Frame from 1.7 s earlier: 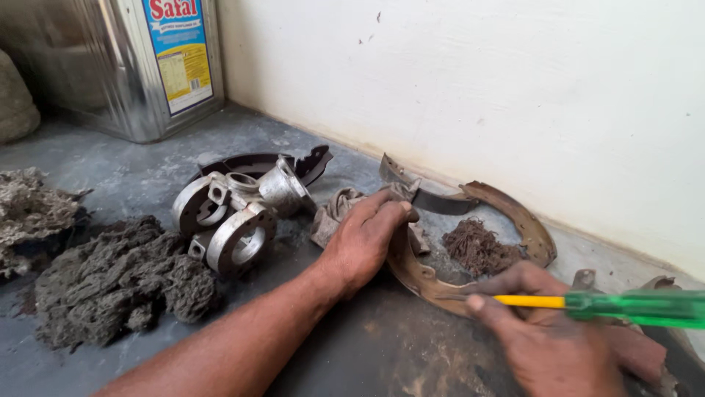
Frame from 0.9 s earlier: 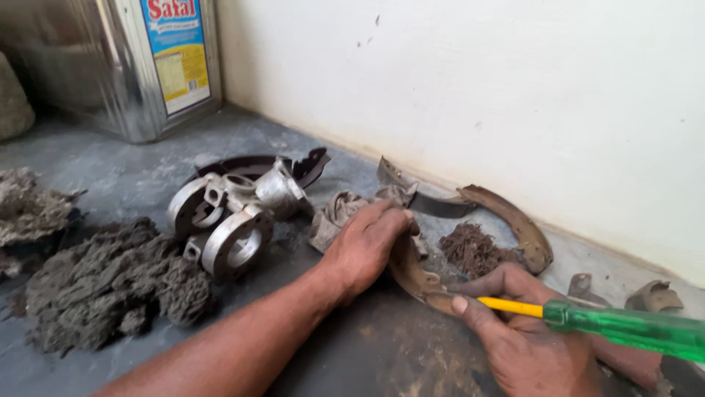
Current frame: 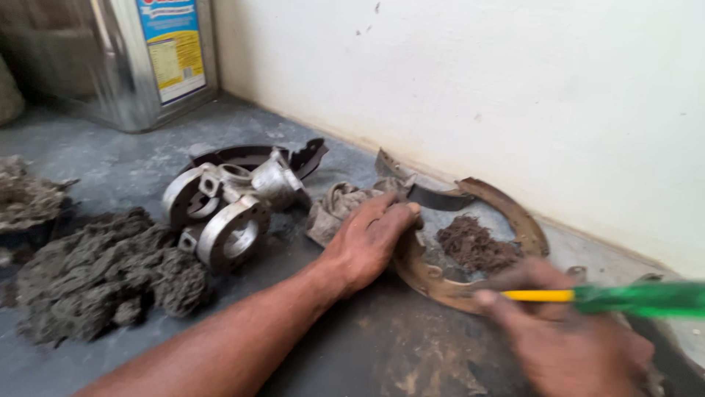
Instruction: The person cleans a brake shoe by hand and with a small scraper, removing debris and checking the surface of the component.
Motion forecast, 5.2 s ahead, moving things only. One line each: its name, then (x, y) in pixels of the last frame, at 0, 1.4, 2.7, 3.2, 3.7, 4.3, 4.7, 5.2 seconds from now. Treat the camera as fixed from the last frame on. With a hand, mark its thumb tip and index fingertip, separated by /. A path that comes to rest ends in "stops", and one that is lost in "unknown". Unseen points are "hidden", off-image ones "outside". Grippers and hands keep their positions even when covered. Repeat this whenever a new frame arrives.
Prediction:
rusty brake shoe with lever arm: (438, 287) (454, 292) (457, 297) (452, 295) (450, 294) (448, 295) (453, 293) (467, 294)
green and yellow screwdriver: (589, 299) (644, 294) (653, 288) (627, 287) (624, 291) (614, 303) (599, 299) (611, 300)
left hand: (413, 206)/(394, 194) (421, 210)/(403, 203) (423, 213)/(412, 231) (422, 214)/(414, 232) (422, 213)/(410, 225) (413, 220)/(409, 248) (421, 234)/(421, 238) (443, 250)/(437, 263)
right hand: (484, 300)/(497, 306) (525, 315)/(546, 315) (539, 316)/(558, 322) (514, 309)/(538, 311) (516, 317)/(534, 321) (497, 308)/(512, 310) (481, 298)/(493, 300) (499, 303)/(510, 309)

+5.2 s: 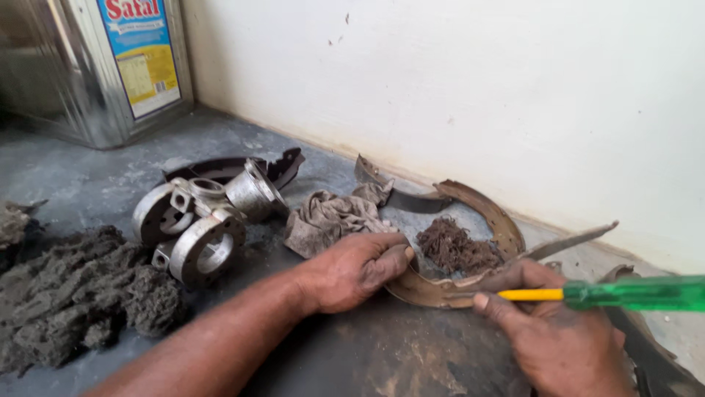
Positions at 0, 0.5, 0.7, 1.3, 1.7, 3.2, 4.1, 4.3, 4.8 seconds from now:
rusty brake shoe with lever arm: (443, 294) (435, 293) (456, 289) (452, 293) (451, 291) (450, 291) (459, 285) (462, 282) (463, 280)
green and yellow screwdriver: (578, 294) (550, 294) (583, 295) (587, 293) (577, 294) (561, 296) (598, 289) (600, 296) (570, 304)
left hand: (417, 253)/(415, 265) (410, 283)/(408, 282) (414, 282)/(411, 278) (406, 282)/(408, 282) (410, 281)/(412, 280) (412, 282)/(413, 280) (421, 282)/(410, 284) (413, 336)/(403, 295) (401, 324)/(404, 277)
right hand: (476, 302)/(487, 307) (459, 310)/(473, 312) (481, 295)/(493, 296) (479, 307)/(497, 310) (471, 307)/(492, 311) (459, 303)/(479, 303) (496, 293)/(506, 293) (496, 291)/(512, 292) (476, 304)/(488, 305)

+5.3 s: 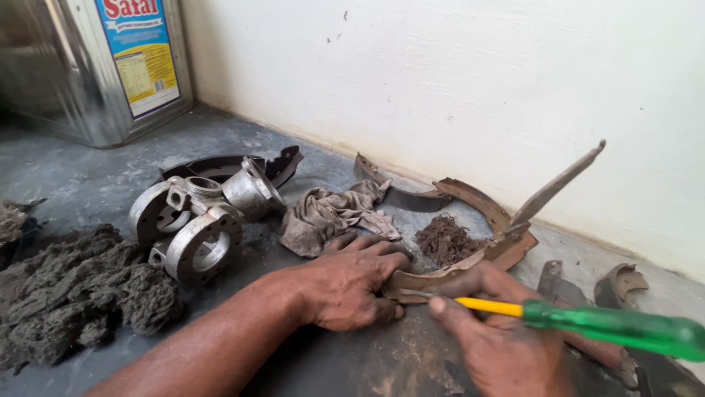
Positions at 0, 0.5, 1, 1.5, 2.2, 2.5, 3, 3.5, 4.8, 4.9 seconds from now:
rusty brake shoe with lever arm: (463, 272) (467, 279) (457, 291) (460, 281) (449, 279) (436, 279) (425, 275) (415, 273) stops
green and yellow screwdriver: (540, 313) (564, 345) (584, 324) (563, 326) (545, 323) (516, 319) (513, 309) (510, 312) (511, 313) (497, 315)
left hand: (399, 318)/(403, 277) (398, 317)/(410, 267) (395, 306)/(413, 271) (406, 290)/(400, 251) (375, 284)/(378, 266) (378, 288)/(387, 261) (382, 293)/(389, 265) (381, 292)/(388, 265) (381, 293)/(386, 255) (383, 294)/(388, 258)
right hand: (437, 305)/(450, 304) (465, 320)/(473, 308) (474, 312)/(487, 308) (468, 310)/(480, 304) (451, 299)/(474, 298) (431, 294)/(447, 296) (420, 290)/(435, 289) (423, 291)/(429, 292) (429, 289)/(438, 287) (425, 302)/(437, 296)

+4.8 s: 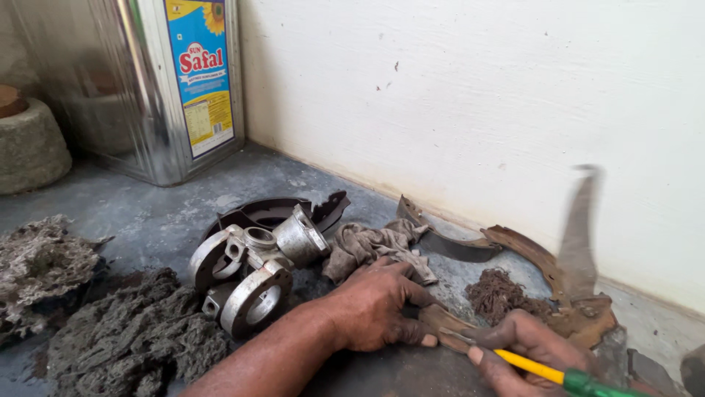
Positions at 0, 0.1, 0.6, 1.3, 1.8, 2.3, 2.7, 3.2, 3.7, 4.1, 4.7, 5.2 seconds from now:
rusty brake shoe with lever arm: (474, 334) (469, 332) (491, 330) (488, 334) (469, 327) (472, 328) (493, 334) (494, 337) (485, 336) (468, 323) (438, 324) (443, 322)
green and yellow screwdriver: (575, 382) (557, 382) (595, 379) (601, 380) (577, 369) (577, 374) (610, 361) (633, 357) (680, 377) (579, 393) (529, 393) (531, 394)
left hand: (428, 350)/(432, 307) (430, 352)/(433, 310) (427, 343)/(431, 303) (425, 346)/(437, 307) (423, 347)/(441, 314) (429, 348)/(439, 314) (432, 348)/(437, 305) (433, 341)/(435, 305) (423, 277)/(424, 260) (417, 264)/(403, 241) (414, 257)/(419, 261) (415, 259)/(403, 246)
right hand: (478, 345)/(488, 344) (473, 360)/(486, 354) (491, 341)/(504, 343) (493, 350)/(506, 349) (473, 344)/(485, 341) (467, 335)/(486, 342) (499, 347)/(523, 350) (513, 338)/(524, 335) (544, 316)/(551, 317) (512, 363)/(515, 357) (478, 365)/(477, 364) (474, 350)/(473, 339)

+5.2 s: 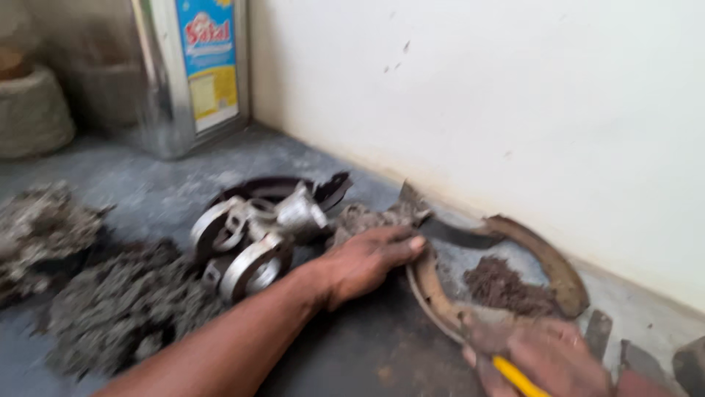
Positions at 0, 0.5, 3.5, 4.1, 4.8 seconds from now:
rusty brake shoe with lever arm: (443, 309) (442, 310) (452, 275) (437, 316) (440, 321)
green and yellow screwdriver: (527, 383) (505, 371) hidden (590, 327) (619, 347)
left hand: (419, 245)/(407, 233) (424, 253)/(427, 253) (411, 368)/(419, 360) (424, 329)/(431, 295) (418, 330)/(431, 304)

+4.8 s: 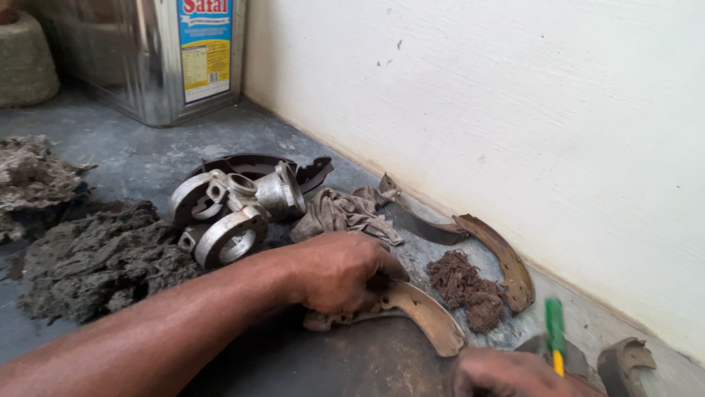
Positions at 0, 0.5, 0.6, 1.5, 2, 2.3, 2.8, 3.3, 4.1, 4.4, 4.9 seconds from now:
rusty brake shoe with lever arm: (399, 300) (399, 303) (403, 300) (406, 304) (414, 301) (407, 298) (406, 301) (406, 292) (407, 303) stops
green and yellow screwdriver: (556, 344) (540, 350) stops
small flat metal scraper: hidden (669, 237) (501, 309) (459, 369) (458, 364) (453, 359) (445, 353) (435, 328) (435, 342) (432, 336) (428, 327)
left hand: (378, 305)/(393, 285) (378, 311)/(405, 282) (379, 312)/(406, 285) (395, 299)/(409, 291) (397, 298)/(412, 292) (392, 298)/(407, 292) (395, 296)/(411, 287) (391, 297)/(406, 286) (397, 301)/(413, 294) stops
right hand: (464, 390)/outside (581, 336)/(578, 320) (521, 368)/(510, 330) (483, 394)/(473, 358) outside/(471, 369) (480, 394)/(465, 355) outside/(457, 360) (464, 385)/(453, 353) (464, 395)/(456, 361) (458, 389)/(449, 356) (455, 380)/(448, 349)

